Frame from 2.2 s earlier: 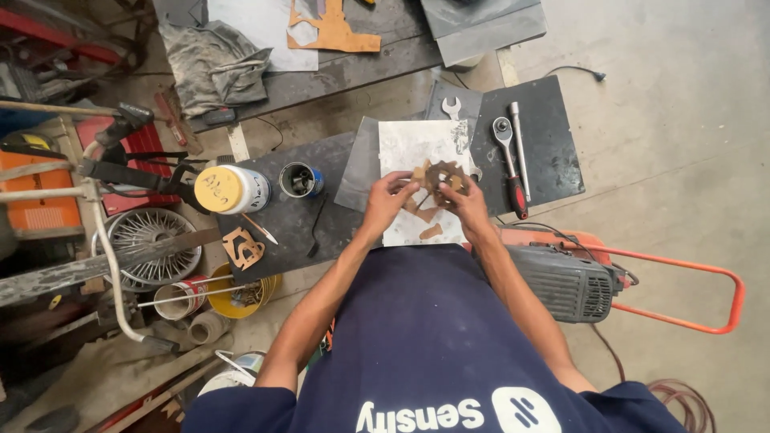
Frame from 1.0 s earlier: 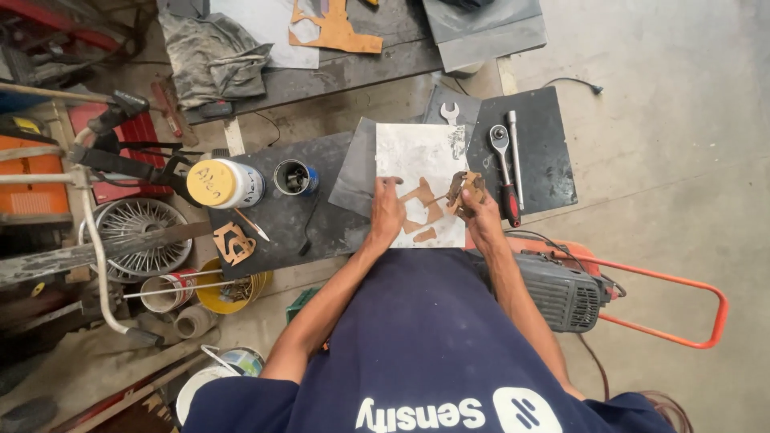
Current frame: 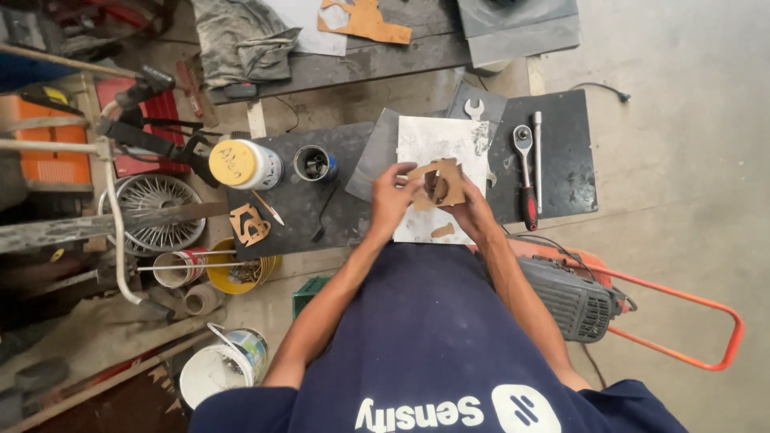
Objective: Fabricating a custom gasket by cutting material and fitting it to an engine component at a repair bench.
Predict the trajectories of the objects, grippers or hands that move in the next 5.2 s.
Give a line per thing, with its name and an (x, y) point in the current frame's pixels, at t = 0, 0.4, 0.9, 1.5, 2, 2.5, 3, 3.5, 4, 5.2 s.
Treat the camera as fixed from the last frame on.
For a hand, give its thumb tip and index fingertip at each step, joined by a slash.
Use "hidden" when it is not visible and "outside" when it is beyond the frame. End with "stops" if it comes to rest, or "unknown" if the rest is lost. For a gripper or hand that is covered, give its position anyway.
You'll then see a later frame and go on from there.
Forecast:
bunch of brown gasket scraps: (443, 189) (480, 192) (518, 205) (512, 196) (510, 193) (456, 186) (442, 186) (440, 186) (434, 188) (432, 192)
square brown gasket offcut with a hole: (434, 184) (481, 190) (520, 203) (512, 194) (510, 190) (456, 183) hidden hidden hidden hidden
small brown gasket scrap: (443, 230) (443, 230) (443, 230) (453, 230) (440, 219) (424, 205) (412, 195) (409, 190) (413, 198) (423, 199)
left hand: (418, 179)/(411, 163) (452, 173)/(451, 164) (457, 197)/(452, 192) (452, 244)/(456, 221) (448, 234)/(448, 227) (424, 203)/(422, 200) (410, 192)/(404, 186) (407, 190)/(399, 181) (405, 189)/(414, 190) (418, 208)/(419, 186)
right hand: (453, 174)/(450, 161) (474, 191)/(482, 178) (514, 200)/(521, 190) (508, 194)/(514, 184) (506, 190)/(513, 181) (451, 185)/(462, 175) (419, 196)/(418, 185) (413, 196)/(412, 185) (413, 201)/(424, 193) (436, 198)/(432, 185)

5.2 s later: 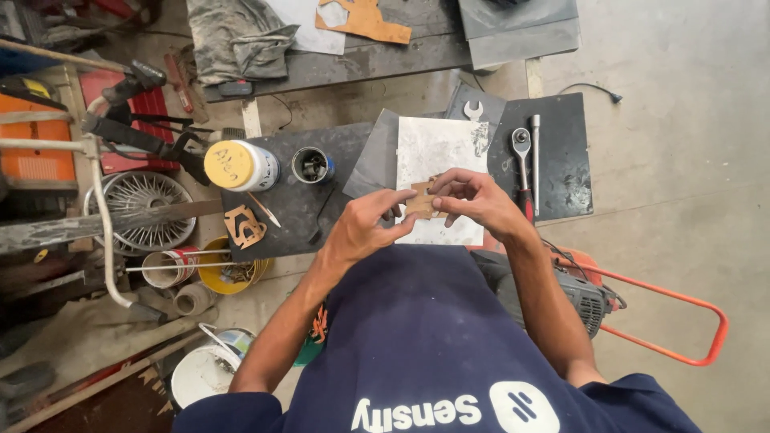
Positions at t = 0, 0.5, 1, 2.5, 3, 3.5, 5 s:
bunch of brown gasket scraps: (428, 200) (437, 192) (448, 203) (456, 195) (436, 204) (450, 202) (481, 215)
small brown gasket scrap: (419, 206) (430, 195) (450, 216) hidden hidden hidden hidden
left hand: (415, 217)/(416, 194) (421, 201)/(423, 186) (424, 231)/(437, 232) (452, 215)/(462, 170) (461, 197)/(445, 186) (457, 171)/(446, 174) (437, 235)/(437, 233)
right hand: (433, 206)/(429, 192) (449, 185)/(447, 182) (457, 216)/(448, 212) (556, 218)/(553, 215) (518, 186)/(501, 191) (442, 180)/(424, 176) (468, 218)/(477, 208)

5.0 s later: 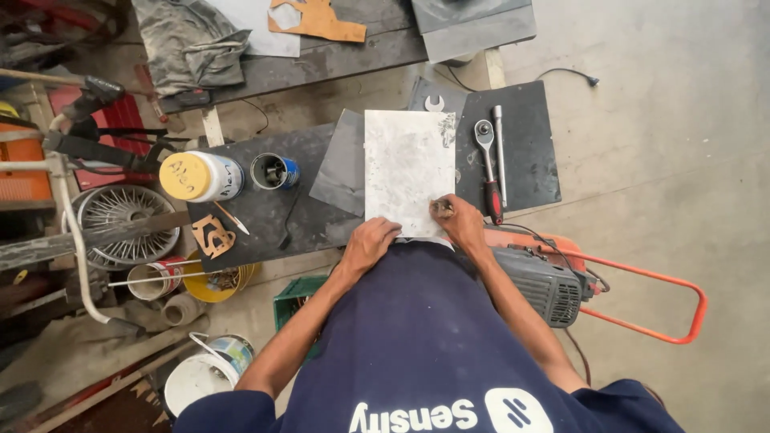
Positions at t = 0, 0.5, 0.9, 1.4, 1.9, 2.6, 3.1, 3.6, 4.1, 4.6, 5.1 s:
bunch of brown gasket scraps: (444, 209) (456, 205) (466, 207) (468, 193) (385, 149) (370, 159) (385, 168) (398, 176) (379, 185) (358, 194) (331, 225)
left hand: (398, 233)/(398, 231) (363, 223)/(364, 217) (325, 215)/(326, 211) (344, 209)/(345, 201) (371, 194)/(375, 192) (355, 168)/(362, 161) (377, 149)/(381, 142) (398, 184)/(391, 190) (368, 168)/(359, 159) (351, 209)/(335, 175) (283, 228)/(277, 193)
right hand: (431, 214)/(439, 203) (430, 203)/(457, 201) (443, 206)/(463, 207) (439, 188)/(444, 192) (373, 130)/(373, 152) (366, 170)/(371, 171) (357, 203)/(351, 190) (443, 177)/(408, 191) (364, 163)/(341, 171) (341, 173)/(327, 170) (308, 185)/(304, 172)

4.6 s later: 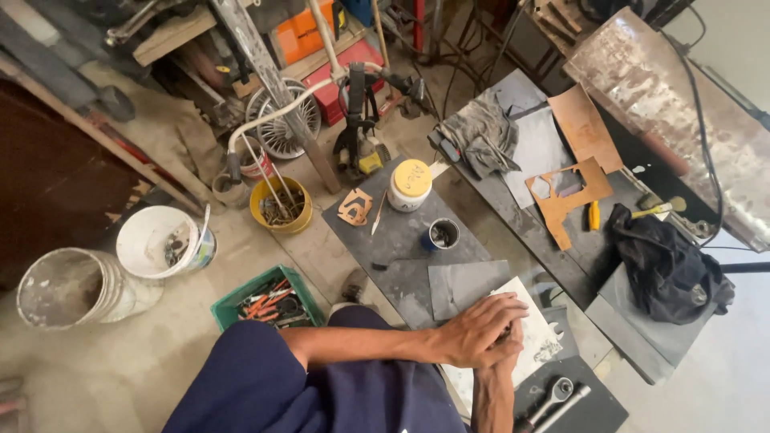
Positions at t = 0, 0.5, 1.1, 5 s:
bunch of brown gasket scraps: (505, 331) (479, 326) (444, 319) hidden
large brown gasket sheet with cutouts: (569, 201) (569, 201) (569, 201) (590, 199)
left hand: (515, 340)/(525, 313) (463, 293)/(485, 276) (462, 318)/(468, 321) (559, 176)/(550, 174)
right hand: (502, 305)/(487, 289) (475, 283)/(473, 271) (492, 316)/(467, 271) unknown

